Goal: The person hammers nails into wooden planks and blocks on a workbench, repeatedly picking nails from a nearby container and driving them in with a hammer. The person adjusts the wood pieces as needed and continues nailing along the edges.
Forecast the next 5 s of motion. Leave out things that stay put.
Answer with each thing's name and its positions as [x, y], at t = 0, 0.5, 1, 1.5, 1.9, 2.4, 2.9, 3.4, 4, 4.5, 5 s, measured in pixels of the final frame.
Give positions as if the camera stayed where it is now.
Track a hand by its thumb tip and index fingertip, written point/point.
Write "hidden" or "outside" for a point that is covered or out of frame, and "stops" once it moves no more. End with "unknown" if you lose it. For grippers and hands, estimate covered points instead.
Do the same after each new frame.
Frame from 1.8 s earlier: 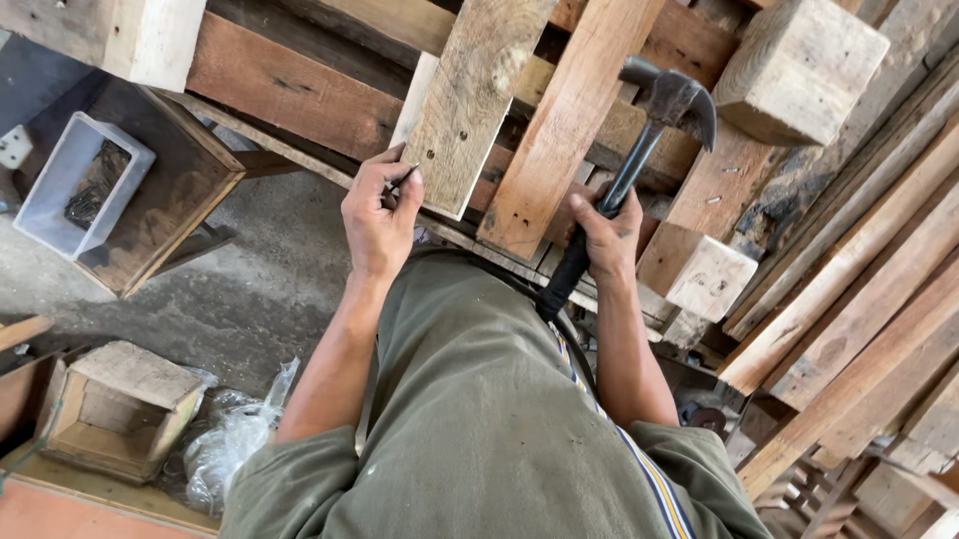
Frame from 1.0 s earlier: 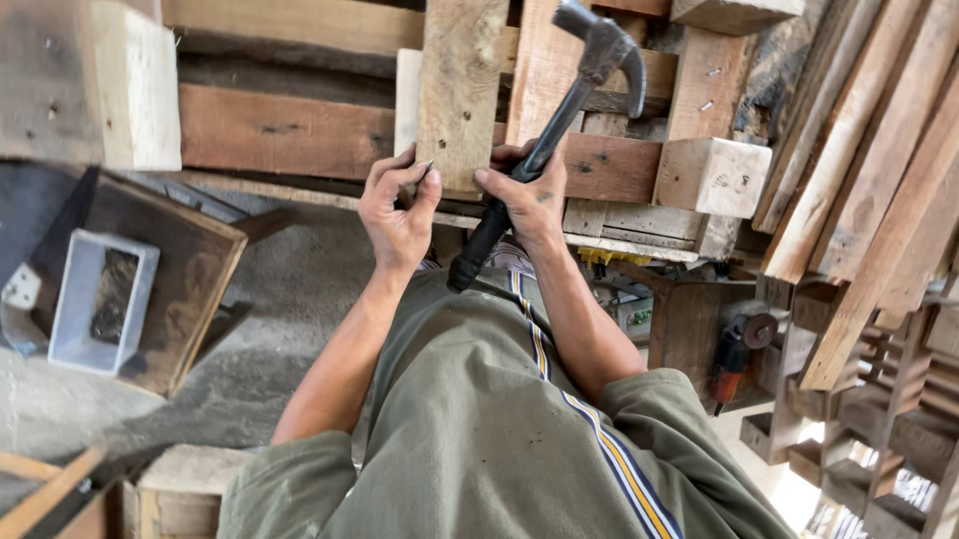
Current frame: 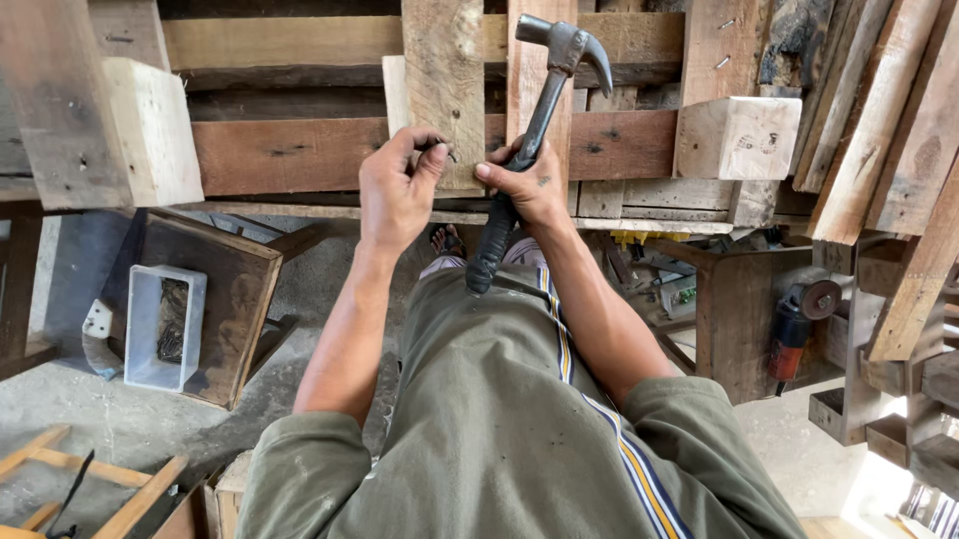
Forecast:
claw hammer with black handle: [535, 129] [540, 124] [538, 123] [610, 186] [647, 263] [609, 233] [574, 239] [539, 225] [654, 210] [682, 228] [781, 251]
steel nail: [448, 153] [424, 158] [460, 148] [474, 150] [483, 148] [459, 149] stops
left hand: [448, 151]/[442, 146] [429, 180]/[420, 149] [467, 150]/[461, 140] [465, 158]/[468, 142] [465, 160]/[473, 142] [450, 144]/[458, 110] [416, 56]/outside [411, 45]/[393, 24] [417, 45]/[390, 1] [413, 40]/outside [413, 39]/outside
right hand: [481, 172]/[511, 153] [483, 165]/[510, 151] [484, 164]/[515, 146] [600, 243]/[601, 230] [588, 283]/[597, 258] [596, 274]/[593, 274] [568, 273]/[568, 273] [534, 255]/[550, 259] [630, 259]/[618, 246] [594, 284]/[605, 248] [690, 322]/[680, 280]

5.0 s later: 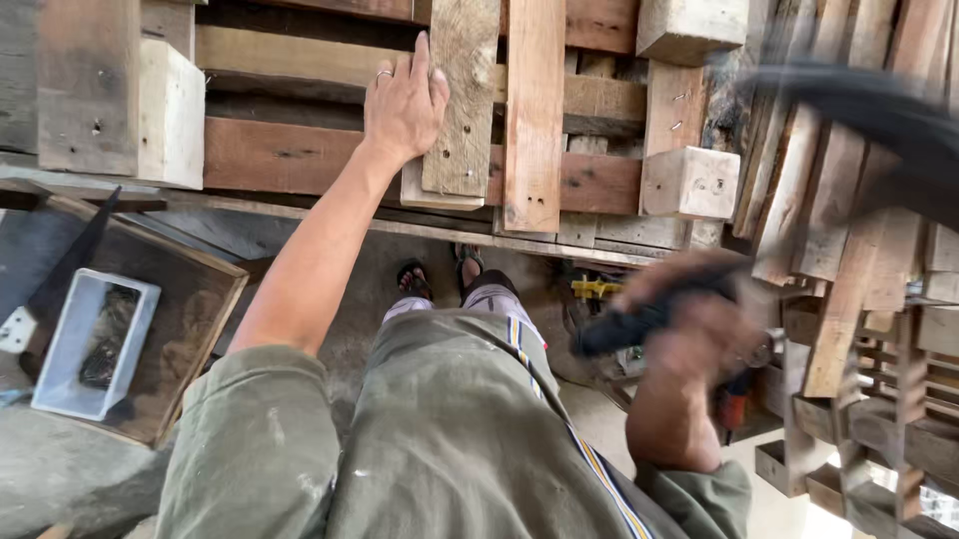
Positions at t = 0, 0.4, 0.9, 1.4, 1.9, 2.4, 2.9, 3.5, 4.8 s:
claw hammer with black handle: [764, 247] [575, 193] [526, 204] [606, 193] [601, 178] [615, 144] outside outside outside
left hand: [434, 73]/[414, 30] [437, 63]/[415, 14] [437, 69]/[407, 26] [362, 41]/[340, 5] outside outside outside outside outside
right hand: [693, 308]/[684, 273] [581, 242]/[570, 255] [537, 237]/[546, 240] [606, 209]/[606, 221] [600, 193]/[611, 202] [614, 157]/[611, 168] outside outside outside

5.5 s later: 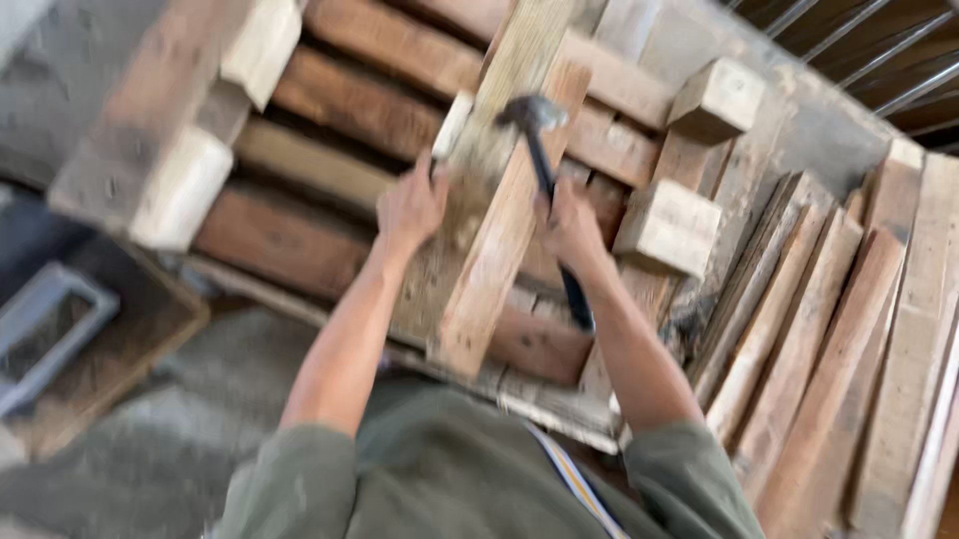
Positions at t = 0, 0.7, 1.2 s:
claw hammer with black handle: [545, 183] [594, 252] [600, 304]
left hand: [439, 170]/[425, 152] [190, 418]/[184, 418] [214, 395]/[197, 390]
right hand: [536, 197]/[548, 191] [575, 270]/[594, 253] [544, 279]/[561, 282]

